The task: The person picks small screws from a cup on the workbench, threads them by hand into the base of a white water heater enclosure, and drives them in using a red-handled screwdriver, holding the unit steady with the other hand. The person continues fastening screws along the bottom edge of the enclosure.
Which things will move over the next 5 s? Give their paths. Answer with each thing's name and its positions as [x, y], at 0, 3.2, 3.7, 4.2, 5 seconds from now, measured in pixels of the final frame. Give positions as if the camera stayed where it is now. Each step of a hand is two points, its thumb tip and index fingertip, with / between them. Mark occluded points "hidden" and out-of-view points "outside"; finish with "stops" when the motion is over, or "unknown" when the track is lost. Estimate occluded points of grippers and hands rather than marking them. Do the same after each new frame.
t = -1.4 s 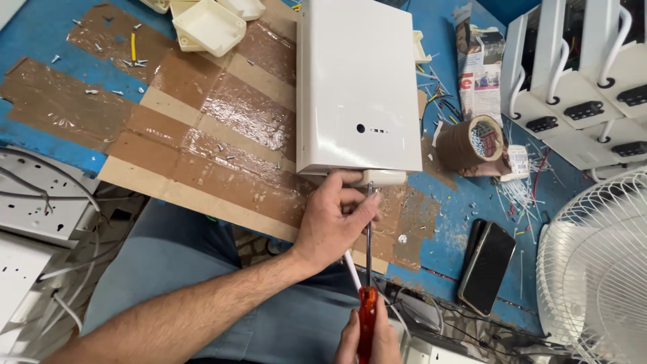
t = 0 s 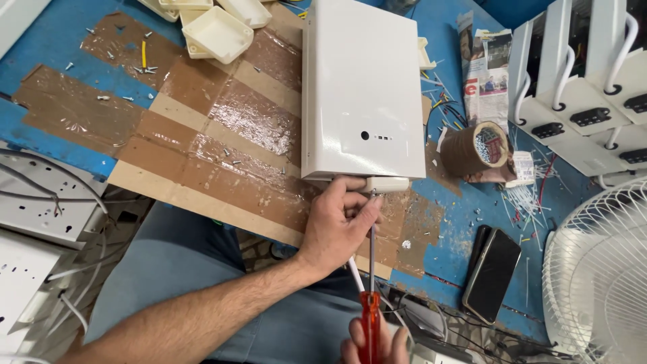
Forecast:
red-handled screwdriver: [371, 296] hidden hidden [503, 146] [448, 187]

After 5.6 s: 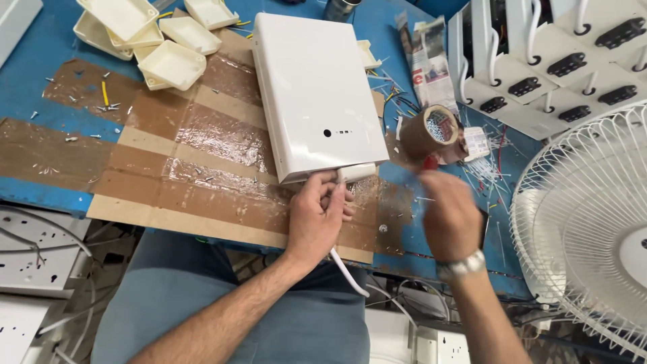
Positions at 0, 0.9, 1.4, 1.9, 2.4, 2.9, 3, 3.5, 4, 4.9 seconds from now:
white water heater enclosure: [319, 96] [319, 96] [324, 97] [320, 93] [308, 68] [292, 70] [296, 67] [295, 73] stops
red-handled screwdriver: [429, 165] [353, 313] [387, 179] [394, 165] [393, 136] [399, 203] [398, 222] [403, 277] [425, 252] [429, 249]
left hand: [343, 188]/[342, 182] [312, 184]/[308, 171] [306, 146]/[268, 115] [293, 143]/[262, 113] [281, 152]/[270, 132] [298, 167]/[286, 149] [306, 170]/[296, 160] [376, 181]/[392, 182] [387, 176]/[396, 180] [383, 168]/[396, 173]
right hand: [436, 191]/[428, 180] [340, 327]/[345, 297] [390, 166]/[376, 164] [381, 158]/[384, 144] [364, 133]/[389, 111] [375, 197]/[385, 172] [386, 223]/[385, 200] [395, 293]/[403, 259] [422, 266]/[414, 242] [426, 262]/[441, 240]

